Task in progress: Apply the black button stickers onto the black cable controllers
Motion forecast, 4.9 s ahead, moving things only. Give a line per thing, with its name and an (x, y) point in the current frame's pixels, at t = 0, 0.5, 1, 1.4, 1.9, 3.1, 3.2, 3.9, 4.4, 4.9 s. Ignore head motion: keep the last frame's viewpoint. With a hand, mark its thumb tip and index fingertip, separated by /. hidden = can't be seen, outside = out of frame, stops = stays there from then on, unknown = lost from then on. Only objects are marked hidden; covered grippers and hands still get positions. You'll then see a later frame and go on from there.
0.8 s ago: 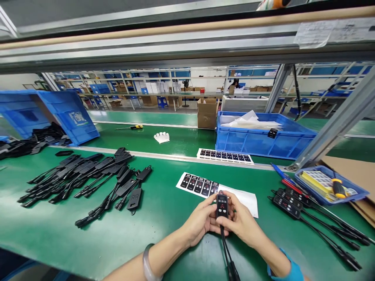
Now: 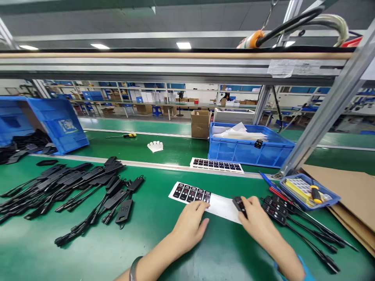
black cable controller: (240, 206) (265, 216) stops
black cable controller: (135, 184) (135, 184) (135, 184) (151, 171) (207, 212) (217, 223) (217, 223) (212, 218) (228, 202) (253, 220)
black button sticker: (240, 205) (265, 216) stops
black button sticker: (206, 198) (206, 198) (217, 208) (221, 211) (219, 214) (219, 223) (219, 223) (212, 217) (228, 201) (253, 220)
white sticker backing sheet: (211, 202) (214, 209) (208, 206) (208, 206) (208, 206) (208, 206) (208, 206) (208, 206) (208, 206) (198, 200)
left hand: (206, 220)/(211, 206) (190, 217)/(197, 206) (165, 190)/(170, 182) (150, 178)/(149, 167) (211, 228)/(210, 210) (222, 238)/(220, 215) (222, 238)/(220, 216) (215, 215)/(215, 210) (216, 227)/(218, 208) (210, 227)/(211, 212)
right hand: (242, 211)/(239, 200) (227, 202)/(222, 197) (226, 206)/(225, 205) (228, 206)/(228, 205) (223, 205)/(223, 206) (219, 209)/(222, 203) (219, 209)/(223, 203) (215, 215)/(210, 200) (228, 207)/(225, 190) (264, 229)/(253, 213)

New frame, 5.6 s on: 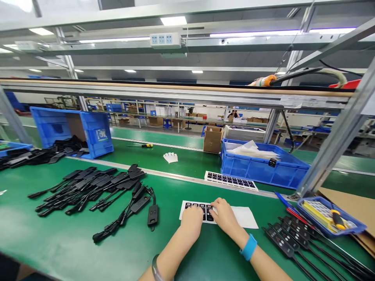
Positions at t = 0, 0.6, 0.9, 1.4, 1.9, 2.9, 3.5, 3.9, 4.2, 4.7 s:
black cable controller: (153, 215) (153, 215) (153, 215) (187, 191) (213, 212) (228, 233) (228, 236) (226, 235) (230, 232) (229, 235)
black button sticker: (210, 212) (208, 216) (224, 206) (239, 217) (251, 212) (243, 221) stops
left hand: (196, 213)/(199, 214) (201, 218)/(200, 217) (176, 213)/(184, 206) (183, 200)/(183, 192) (217, 225)/(219, 213) (233, 231)/(232, 227) (235, 235)/(234, 228) (226, 222)/(234, 233) (239, 253)/(235, 226) (243, 257)/(236, 232)
right hand: (213, 209)/(211, 208) (212, 207)/(212, 209) (233, 206)/(233, 205) (248, 215)/(247, 215) (260, 211)/(257, 212) (247, 215)/(247, 218) (244, 217)/(244, 221) stops

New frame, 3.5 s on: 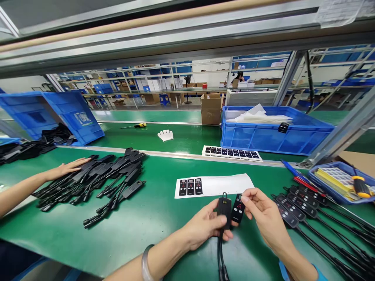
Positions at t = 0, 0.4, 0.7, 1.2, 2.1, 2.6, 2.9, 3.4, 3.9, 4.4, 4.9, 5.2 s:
black cable controller: (223, 213) (222, 212) (226, 210) (225, 213) (229, 217) (230, 218) (227, 214) (225, 212) (224, 204) (239, 228) (262, 229) (261, 234)
black button sticker: (238, 208) (239, 209) (239, 208) (238, 209) (231, 218) (232, 218) (227, 213) (225, 212) (224, 204) (239, 227) hidden hidden
bunch of stickered black controllers: (304, 199) (304, 199) (304, 199) (304, 199) (304, 199) (304, 199) (304, 199) (304, 199) (304, 199) (304, 199) (303, 204) (312, 201)
left hand: (230, 216)/(230, 205) (221, 201)/(230, 210) (234, 235)/(232, 203) (238, 241)/(232, 209) (238, 235)/(236, 211) (238, 235)/(237, 213) (223, 204)/(233, 208) (224, 205)/(230, 204) (228, 207)/(228, 197) (243, 241)/(238, 222) (263, 243)/(271, 215) (269, 254)/(271, 219)
right hand: (242, 196)/(243, 199) (243, 196)/(244, 197) (244, 195)/(244, 197) (241, 197)/(242, 199) (232, 205)/(233, 206) (232, 204)/(234, 199) (224, 212)/(224, 198) (227, 208)/(221, 191) (222, 216)/(223, 190) (305, 232)/(303, 232) (306, 229)/(303, 229) (308, 224)/(305, 223)

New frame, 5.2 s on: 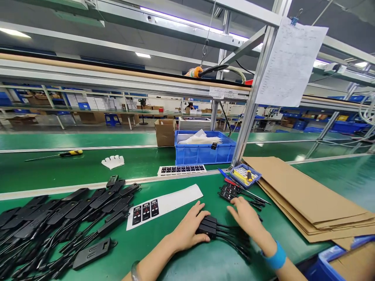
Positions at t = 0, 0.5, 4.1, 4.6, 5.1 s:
bunch of stickered black controllers: (231, 193) (232, 190) outside outside hidden
right hand: (232, 210)/(231, 210) (236, 199)/(234, 201) outside (367, 239)/(374, 234) (256, 203)/(254, 195)

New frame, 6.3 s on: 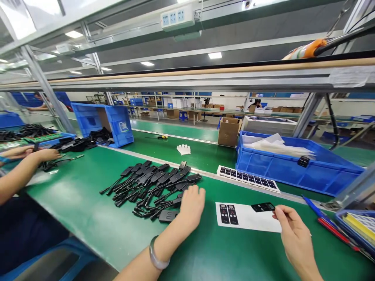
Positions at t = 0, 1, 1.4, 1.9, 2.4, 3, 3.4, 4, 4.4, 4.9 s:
black cable controller: hidden (207, 185) (238, 231) (242, 237) (244, 239) (244, 240) (245, 240) (244, 239) (242, 238) (240, 233)
black button sticker: (263, 207) (262, 212) (254, 227) (246, 235) (246, 238) (246, 240) (247, 240) (245, 240) (242, 237) (239, 233)
left hand: (198, 201)/(201, 198) (213, 192)/(204, 184) (250, 245)/(241, 234) (250, 260)/(245, 232) (252, 254)/(247, 235) (254, 254)/(249, 236) (254, 254)/(249, 236) (253, 256)/(248, 236) (239, 229)/(244, 232) (245, 230)/(241, 225)
right hand: (277, 209)/(274, 209) (276, 213)/(273, 215) (261, 218)/(262, 222) (250, 226)/(252, 229) (248, 227)/(251, 230) (248, 227)/(252, 231) (247, 225)/(251, 226) (247, 225)/(251, 219) (236, 236)/(237, 227) (243, 229)/(236, 211)

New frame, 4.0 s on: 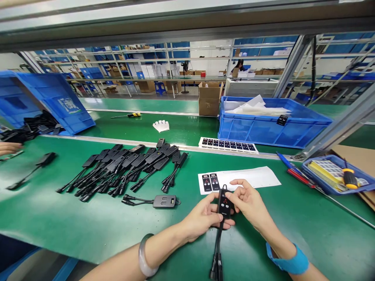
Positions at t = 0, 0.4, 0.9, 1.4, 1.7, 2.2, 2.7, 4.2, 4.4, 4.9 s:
black cable controller: (224, 204) (222, 203) (220, 199) (269, 179) (300, 186) stops
black cable controller: (182, 159) (182, 159) (182, 159) (182, 159) (182, 159) (182, 159) (189, 155) (224, 200) (225, 201) (225, 203)
black button sticker: (225, 204) (222, 202) (219, 198) (268, 191) (300, 186) stops
black button sticker: (214, 182) (214, 182) (214, 182) (214, 182) (214, 182) (229, 178) (237, 181) (233, 195) (228, 201) (227, 203)
white sticker backing sheet: (238, 180) (238, 180) (238, 180) (239, 180) (248, 186) (245, 185) (243, 182) stops
left hand: (231, 219)/(228, 200) (219, 197)/(224, 198) (224, 197)/(221, 192) (211, 200)/(218, 197) (213, 202)/(223, 207) (209, 195)/(218, 194) (188, 162)/(188, 156) (230, 219)/(226, 196) (231, 220)/(227, 197) (231, 219)/(229, 199)
right hand: (226, 192)/(230, 184) (216, 203)/(218, 194) (222, 196)/(217, 180) (267, 183)/(265, 171) (229, 184)/(224, 176) (241, 176)/(237, 177) (249, 180)/(246, 178) (237, 186)/(237, 185) (231, 190)/(231, 190) (229, 193)/(229, 192)

